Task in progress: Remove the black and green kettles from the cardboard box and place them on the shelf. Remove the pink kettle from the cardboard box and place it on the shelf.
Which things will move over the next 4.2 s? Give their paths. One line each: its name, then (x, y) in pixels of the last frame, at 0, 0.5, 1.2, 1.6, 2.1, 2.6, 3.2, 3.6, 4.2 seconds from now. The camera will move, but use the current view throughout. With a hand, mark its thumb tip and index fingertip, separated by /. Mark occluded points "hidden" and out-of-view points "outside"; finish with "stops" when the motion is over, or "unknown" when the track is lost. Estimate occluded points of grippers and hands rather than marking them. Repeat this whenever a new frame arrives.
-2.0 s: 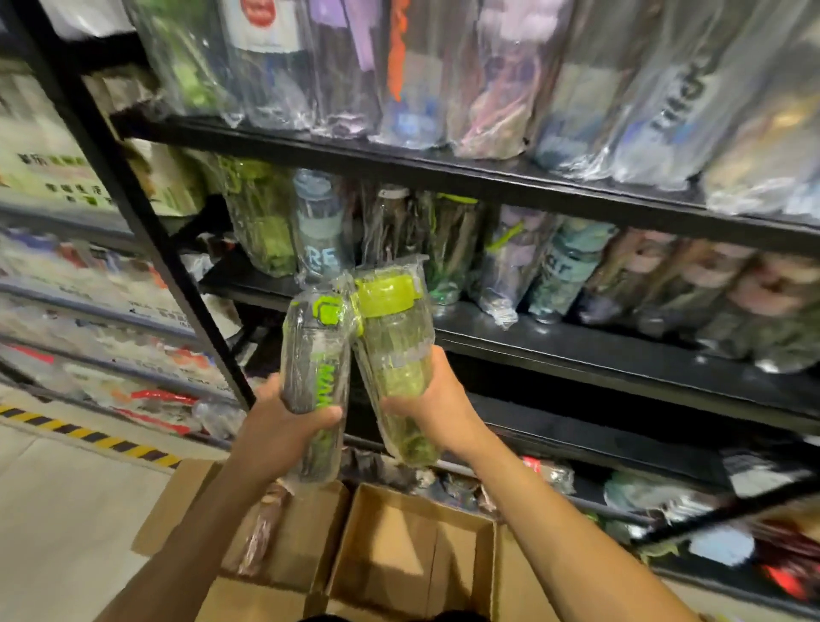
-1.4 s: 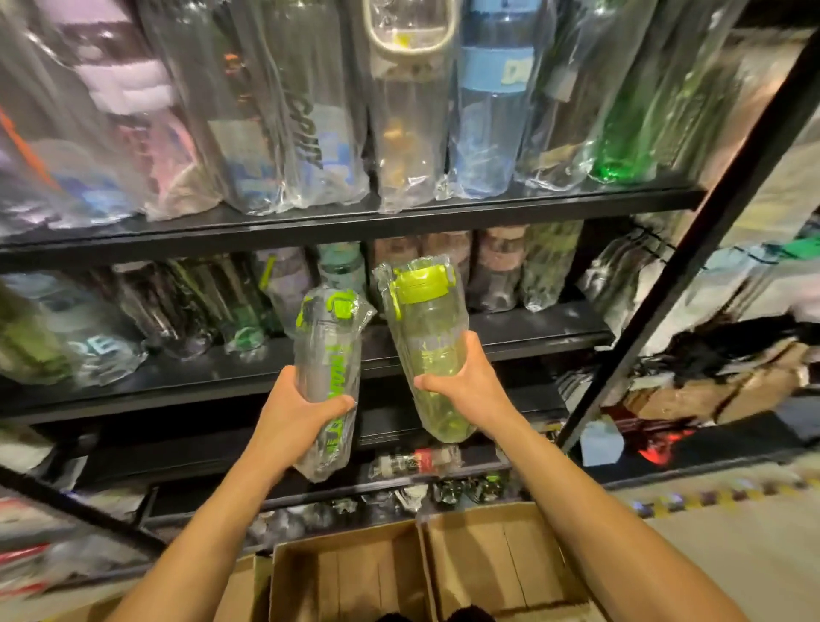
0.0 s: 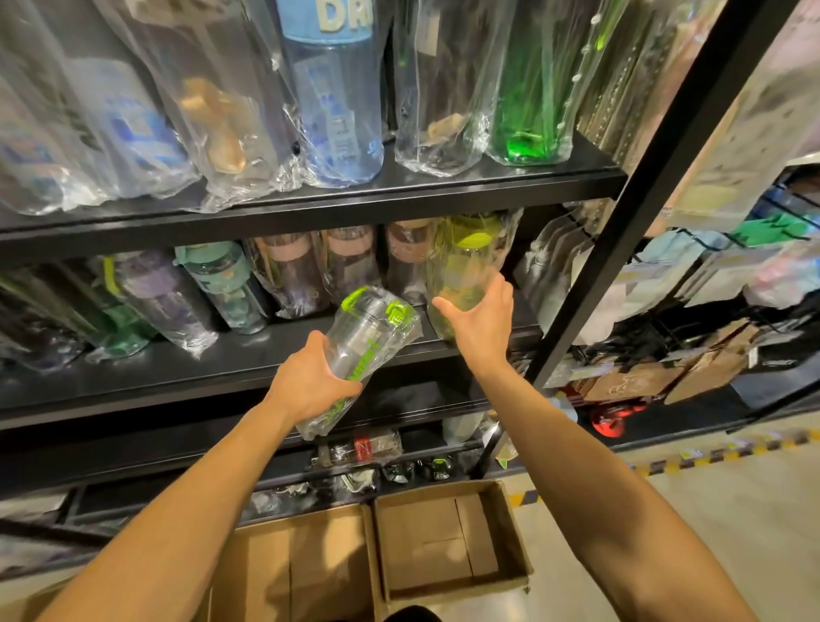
black bottle with green latch: (360, 355) (362, 350) (377, 327) (375, 290) (393, 272) (396, 269) (387, 277) (387, 277) hidden
left hand: (361, 389)/(328, 358) (362, 388)/(330, 355) (395, 354)/(368, 327) (409, 307)/(368, 292) (415, 291)/(380, 303) (421, 292)/(383, 305) (309, 358)/(291, 336) (99, 470)/(77, 444) outside
right hand: (434, 298)/(481, 272) (435, 282)/(480, 266) (484, 309)/(511, 302) (482, 311)/(513, 303) (481, 313)/(508, 302) (482, 313)/(509, 303) (433, 373)/(463, 343) (246, 432)/(260, 393) outside

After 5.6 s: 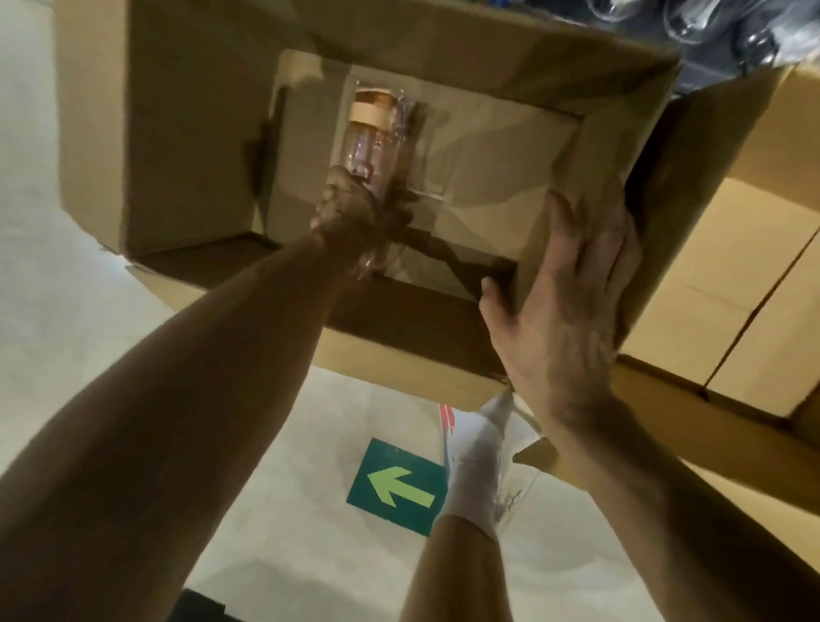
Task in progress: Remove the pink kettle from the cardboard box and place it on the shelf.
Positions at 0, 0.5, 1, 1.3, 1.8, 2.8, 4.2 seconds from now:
right hand: (486, 271)/(569, 201) (494, 287)/(561, 225) (601, 265)/(733, 101) unknown

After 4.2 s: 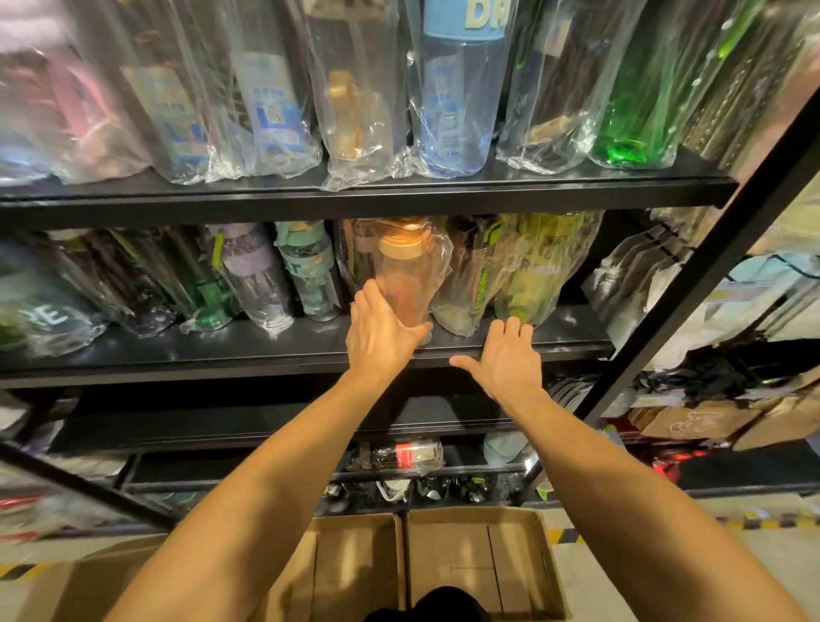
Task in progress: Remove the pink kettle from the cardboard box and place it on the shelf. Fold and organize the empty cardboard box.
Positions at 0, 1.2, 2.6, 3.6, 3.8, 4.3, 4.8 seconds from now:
cardboard box with orange print: (336, 571) (336, 571) (336, 571) (336, 571) (326, 598) (328, 585) outside
left hand: (432, 327)/(381, 290) (387, 344)/(369, 324) outside outside outside outside outside
right hand: (450, 357)/(500, 337) (452, 357)/(499, 341) outside outside outside/(379, 610) outside/(398, 618) outside/(391, 603)

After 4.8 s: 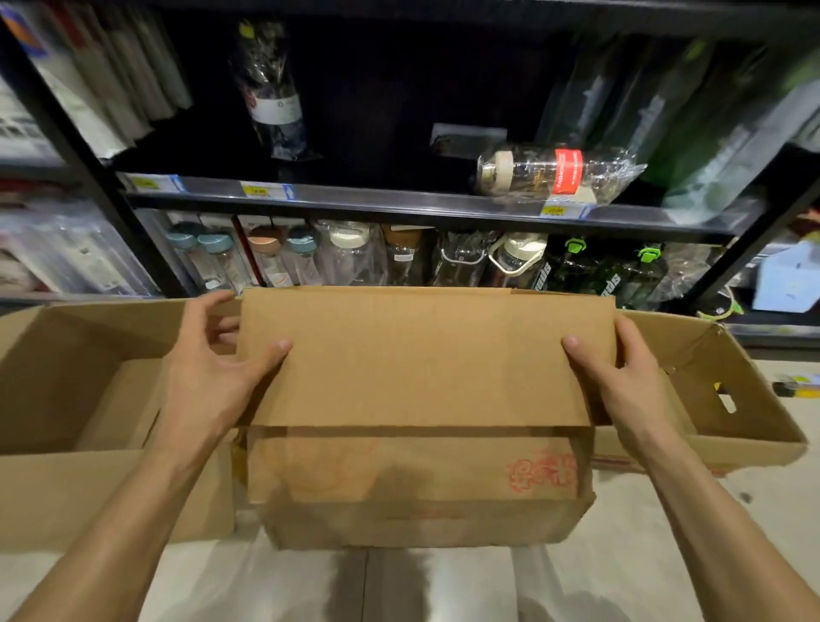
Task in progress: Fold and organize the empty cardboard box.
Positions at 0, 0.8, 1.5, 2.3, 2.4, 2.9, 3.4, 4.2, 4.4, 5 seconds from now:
cardboard box with orange print: (420, 410) (413, 436) (412, 379) (409, 384) (415, 384) (429, 384) (428, 384) (458, 394) (455, 395) (428, 396)
left hand: (290, 347)/(238, 298) (321, 388)/(275, 379) (327, 401)/(289, 377) (330, 497)/(290, 386) (332, 534)/(320, 409) (345, 474)/(328, 438) (368, 413)/(318, 371) (340, 454)/(367, 372) (335, 449)/(362, 366) (304, 326)/(309, 363)
right hand: (564, 338)/(594, 312) (517, 388)/(555, 389) (515, 380)/(540, 367) (497, 442)/(537, 370) (479, 493)/(498, 391) (468, 456)/(484, 409) (475, 430)/(527, 364) (569, 438)/(614, 396) (592, 406)/(614, 397) (608, 372)/(569, 387)

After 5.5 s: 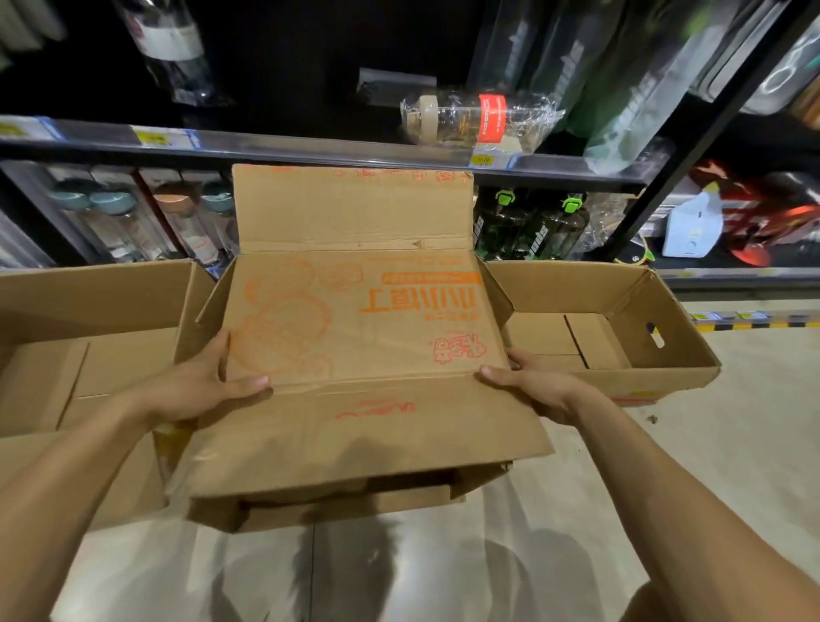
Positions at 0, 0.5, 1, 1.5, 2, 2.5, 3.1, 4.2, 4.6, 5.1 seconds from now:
cardboard box with orange print: (359, 346) (399, 394) (383, 411) (416, 424) (421, 429) (392, 416) (401, 439) (402, 409) (395, 407) (380, 430)
left hand: (278, 386)/(244, 330) (324, 395)/(280, 366) (295, 376)/(255, 359) (317, 382)/(305, 376) (272, 409)/(249, 416) (381, 379)/(350, 371) (339, 417)/(314, 415) (338, 366)/(313, 346) (338, 372)/(316, 357) (367, 416)/(331, 373)
right hand: (477, 375)/(487, 363) (507, 425)/(516, 425) (483, 369)/(498, 378) (533, 375)/(541, 366) (575, 394)/(577, 376) (502, 380)/(511, 366) (493, 340)/(488, 339) (491, 285)/(472, 302) (478, 316)/(486, 302) (510, 348)/(502, 340)

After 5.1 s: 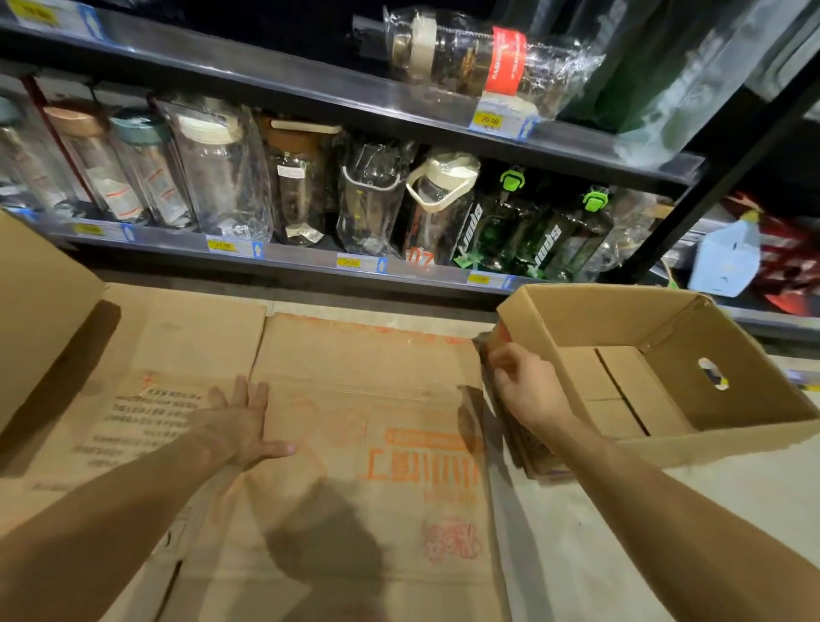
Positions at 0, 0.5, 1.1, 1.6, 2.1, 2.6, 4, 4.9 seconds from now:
cardboard box with orange print: (307, 468) (285, 517) stops
cardboard box with red and blue print: (647, 378) (674, 394) (600, 442) (494, 440) (455, 428) (356, 422) (327, 398) (325, 385)
left hand: (298, 445)/(262, 381) (336, 435)/(307, 416) (406, 314)/(394, 346) (351, 366)/(329, 377) (312, 396)/(325, 374) (158, 357)/(160, 308) (206, 486)/(223, 346) (259, 441)/(251, 314)
right hand: (501, 372)/(492, 360) (595, 400)/(595, 398) (451, 399)/(459, 403) (474, 403)/(486, 378) (614, 437)/(613, 425) (517, 375)/(536, 329) (452, 481)/(472, 359) (446, 417)/(429, 342)

